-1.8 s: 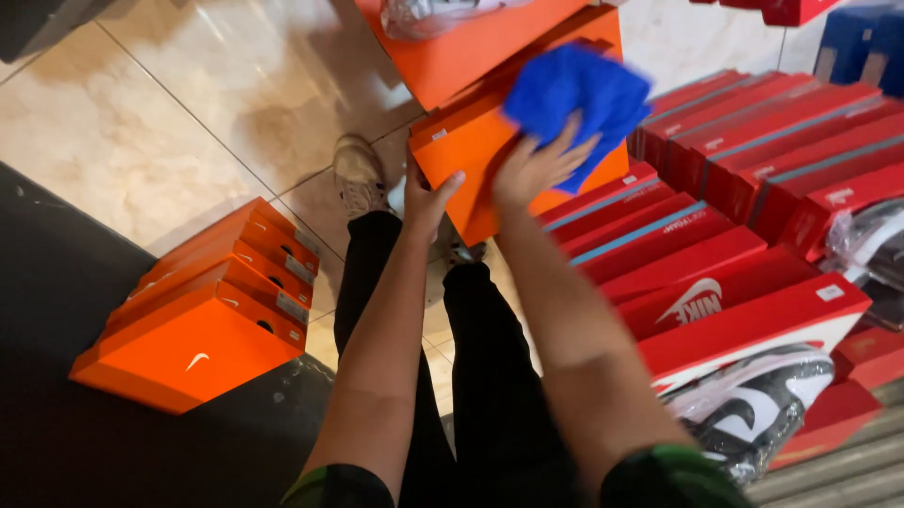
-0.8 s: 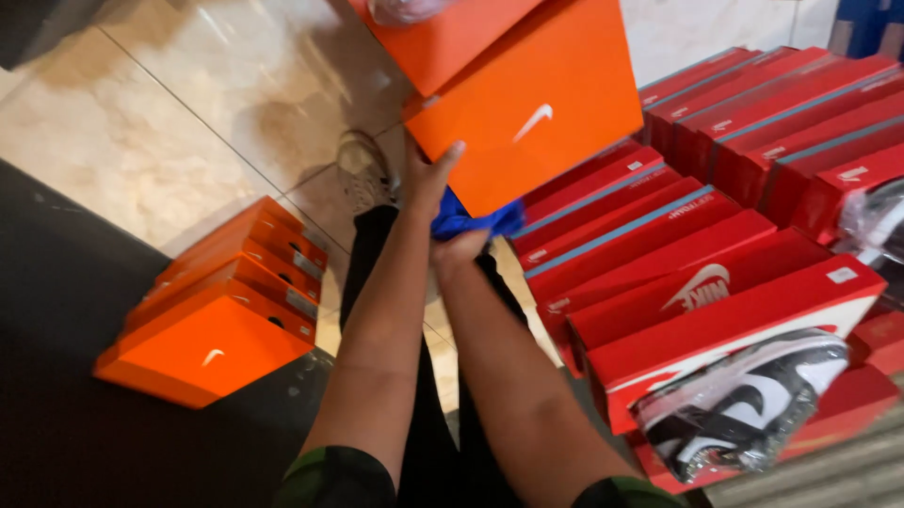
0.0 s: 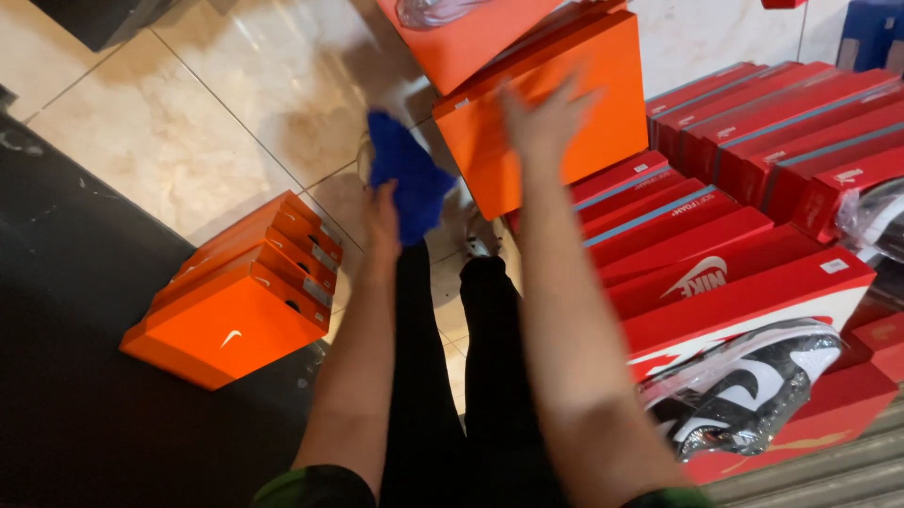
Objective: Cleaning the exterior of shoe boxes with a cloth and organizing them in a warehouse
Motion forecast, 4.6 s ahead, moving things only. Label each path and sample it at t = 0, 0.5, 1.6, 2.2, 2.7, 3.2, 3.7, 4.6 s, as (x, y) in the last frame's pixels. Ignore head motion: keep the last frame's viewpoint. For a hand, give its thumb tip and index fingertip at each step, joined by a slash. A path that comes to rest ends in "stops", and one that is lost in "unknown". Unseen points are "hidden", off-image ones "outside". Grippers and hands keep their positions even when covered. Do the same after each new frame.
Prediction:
blue cloth: (410, 176) (435, 107) (587, 189) (601, 220) (655, 159) (510, 161) (465, 239) (364, 327)
orange Nike shoe box: (541, 120) (554, 112) (592, 139) (604, 144) (581, 154) (563, 151) (522, 135) (450, 272)
left hand: (402, 173)/(393, 178) (443, 119)/(446, 111) (557, 226)/(572, 206) (571, 245)/(585, 238) (633, 190)/(647, 179) (478, 184)/(476, 166) (455, 205)/(440, 185) (332, 284)/(333, 259)
right hand: (502, 94)/(548, 80) (575, 98)/(662, 29) (744, 149)/(716, 111) (757, 176)/(722, 126) (749, 175)/(714, 127) (698, 115)/(682, 96) (585, 54)/(600, 40) (557, 236)/(549, 161)

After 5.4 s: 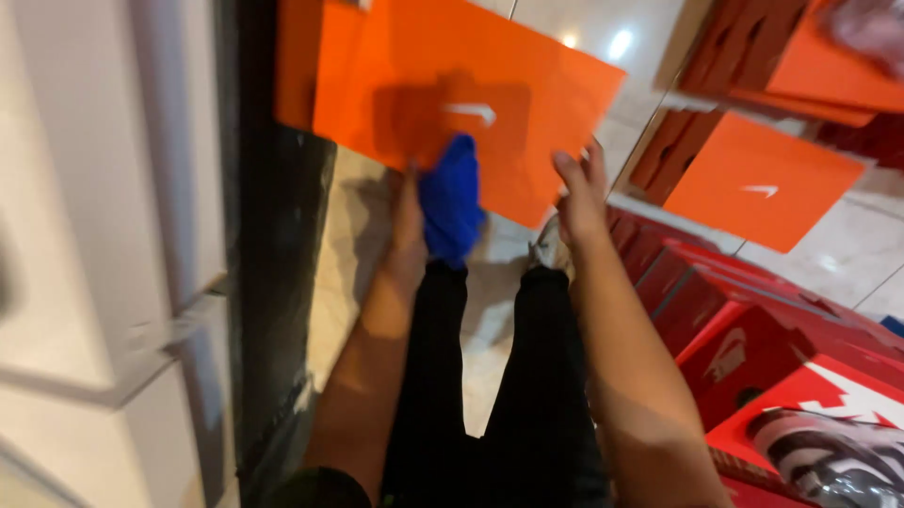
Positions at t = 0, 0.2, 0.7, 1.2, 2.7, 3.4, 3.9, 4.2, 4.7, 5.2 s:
blue cloth: (451, 200) (395, 159) (365, 130) (361, 136) (391, 164) (769, 175) (745, 206) (758, 175) (751, 195) (848, 202)
orange Nike shoe box: (463, 102) (406, 82) (376, 60) (370, 64) (377, 80) stops
orange Nike shoe box: (760, 183) (760, 183) (760, 183) (760, 183) (760, 183) (760, 183) (794, 201) (798, 189) (807, 179) outside
left hand: (413, 143)/(408, 146) (353, 117)/(361, 119) (311, 107)/(347, 105) (304, 114)/(340, 110) (347, 148)/(365, 144) (694, 170)/(687, 162) (748, 158)/(729, 138) (736, 155)/(712, 139) (750, 161)/(742, 120) (804, 157)/(828, 66)
right hand: (568, 154)/(587, 132) (481, 115)/(504, 90) (436, 79)/(462, 65) (423, 85)/(453, 75) (473, 156)/(503, 107) (760, 175)/(785, 202) (763, 196)/(805, 201) (750, 167)/(775, 183) (760, 201)/(785, 212) (822, 208)/(879, 206)

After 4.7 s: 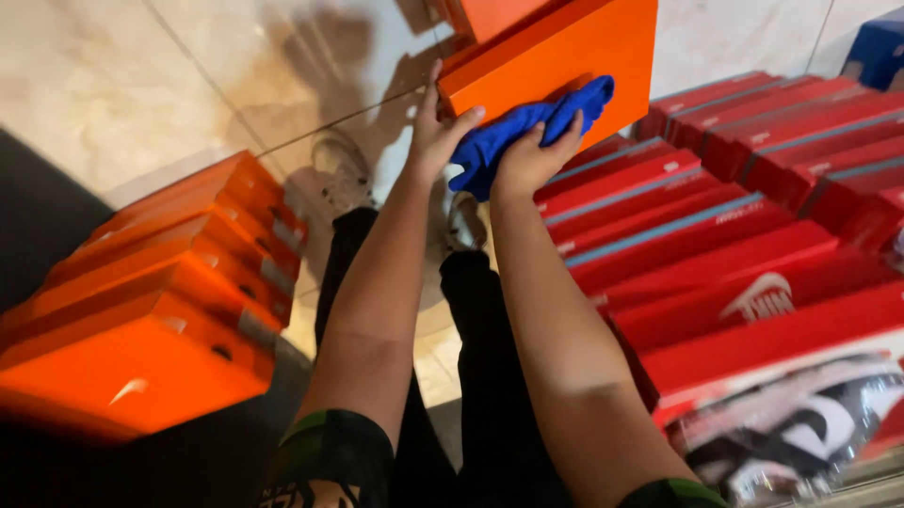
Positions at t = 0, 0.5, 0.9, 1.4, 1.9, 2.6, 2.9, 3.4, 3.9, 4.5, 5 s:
blue cloth: (525, 130) (465, 321) outside outside outside (801, 451) outside (872, 470) (732, 480) outside (716, 497)
orange Nike shoe box: (554, 78) (515, 219) (645, 468) outside outside (816, 496) (805, 473) (833, 482) (822, 452) outside outside
left hand: (479, 115)/(438, 65) (395, 279)/(290, 194) outside outside outside outside/(767, 506) (758, 494)/(753, 489) outside (785, 496)/(752, 485) outside outside/(701, 478)
right hand: (539, 129)/(577, 113) (455, 333)/(499, 306) outside outside outside (839, 455)/(830, 413) outside outside (813, 458)/(787, 433) outside outside

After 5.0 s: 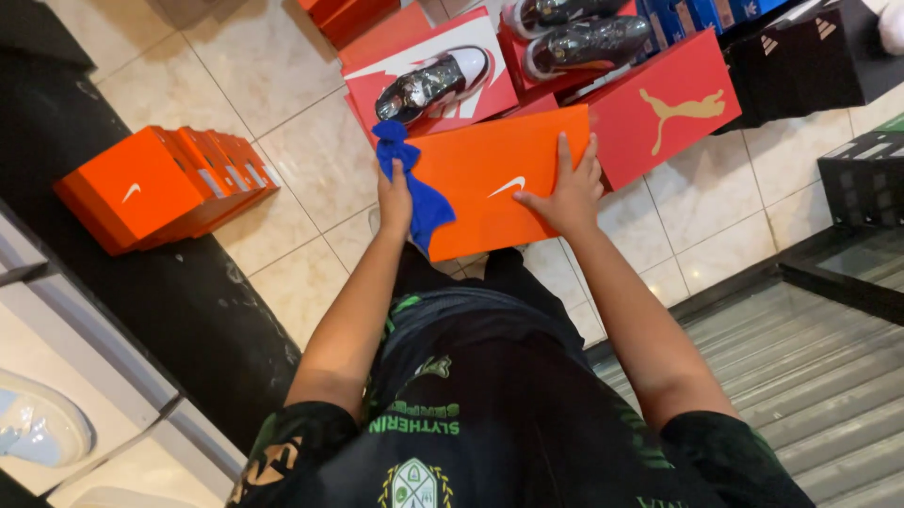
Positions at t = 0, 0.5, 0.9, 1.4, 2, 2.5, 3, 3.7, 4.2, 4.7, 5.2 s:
blue cloth: (414, 186) (404, 259) (498, 309) (609, 420) (653, 298) (633, 304) (543, 250) (511, 300) (460, 344) (302, 365) (207, 302)
orange Nike shoe box: (501, 183) (515, 216) (547, 268) (568, 247) (565, 238) (557, 237) (567, 233) (580, 199) (541, 217) (318, 213) (196, 218)
left hand: (399, 166)/(386, 156) (395, 255)/(397, 233) (504, 298)/(512, 271) (653, 402)/(653, 371) (649, 339)/(675, 306) (616, 348)/(633, 323) (540, 247)/(533, 230) (532, 247)/(497, 230) (455, 285)/(445, 260) (262, 333)/(239, 312) (150, 304)/(205, 288)
right hand: (511, 198)/(561, 134) (677, 220)/(649, 202) (690, 319)/(669, 271) (679, 312)/(677, 258) (688, 295)/(681, 254) (688, 290)/(677, 260) (710, 284)/(690, 252) (656, 195)/(658, 175) (620, 216)/(622, 185) (377, 222)/(387, 194) (214, 227)/(234, 206)

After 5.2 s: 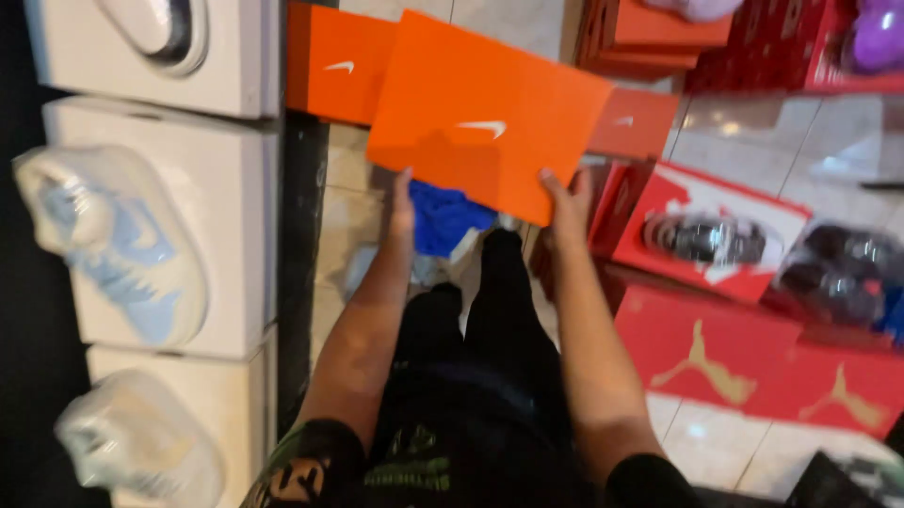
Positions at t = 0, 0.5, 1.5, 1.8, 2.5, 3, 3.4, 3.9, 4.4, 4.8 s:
blue cloth: (445, 216) (339, 152) (334, 146) (501, 131) (591, 163) (572, 160) (542, 143) (565, 124) (657, 267) (668, 299)
orange Nike shoe box: (484, 123) outside outside (643, 94) stops
orange Nike shoe box: (633, 123) (633, 123) (633, 123) (633, 123) (655, 142) (622, 146) (594, 131) (707, 67) (765, 276) (756, 289)
left hand: (405, 178)/(443, 195) (297, 109)/(312, 117) (309, 100)/(309, 117) (494, 119)/(496, 111) (605, 141)/(586, 135) (582, 138)/(577, 143) (564, 99)/(545, 111) (592, 62)/(571, 81) (705, 231)/(686, 235) (715, 264)/(685, 255)
right hand: (542, 172)/(563, 163) (387, 81)/(406, 76) (407, 64)/(434, 63) (582, 94)/(588, 90) (686, 169)/(701, 177) (652, 155)/(663, 159) (623, 145)/(630, 150) (790, 68)/(815, 60) (826, 306)/(837, 305) (814, 308)/(835, 309)

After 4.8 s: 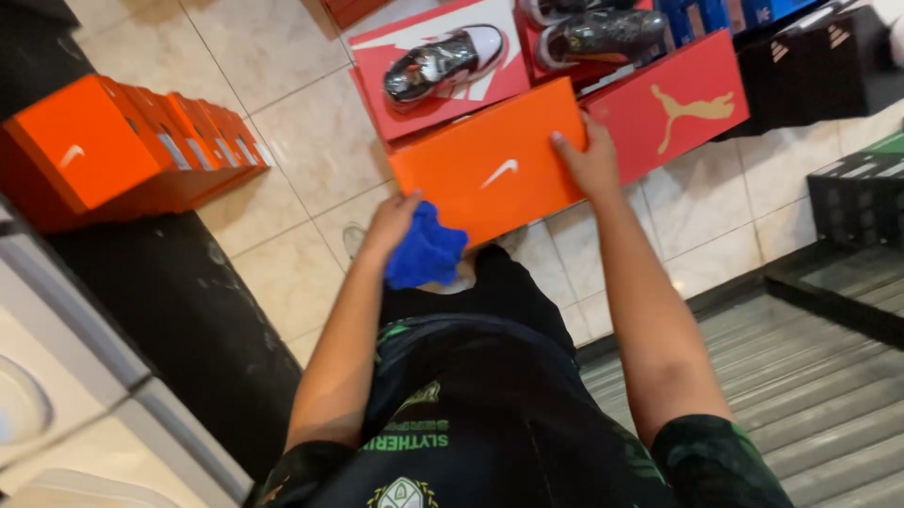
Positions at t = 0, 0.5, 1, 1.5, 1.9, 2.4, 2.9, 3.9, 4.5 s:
blue cloth: (425, 248) (558, 189) (524, 163) (422, 143) (565, 61) (625, 163) (484, 286) (424, 212) (412, 229)
orange Nike shoe box: (492, 167) (539, 159) (508, 173) (527, 156) (508, 168) (511, 163) (523, 157) (516, 167) (524, 177)
left hand: (416, 192)/(410, 197) (471, 186)/(461, 157) (446, 182)/(412, 170) (469, 180)/(416, 165) (456, 177)/(402, 171) (457, 175)/(400, 166) (465, 165)/(411, 157) (425, 212)/(417, 194) (391, 226)/(377, 215)
right hand: (550, 134)/(576, 113) (553, 187)/(572, 136) (521, 198)/(507, 151) (413, 149)/(436, 134) (557, 71)/(564, 65) (610, 175)/(612, 168) (474, 284)/(464, 282) (518, 206)/(520, 136) (540, 143)/(533, 104)

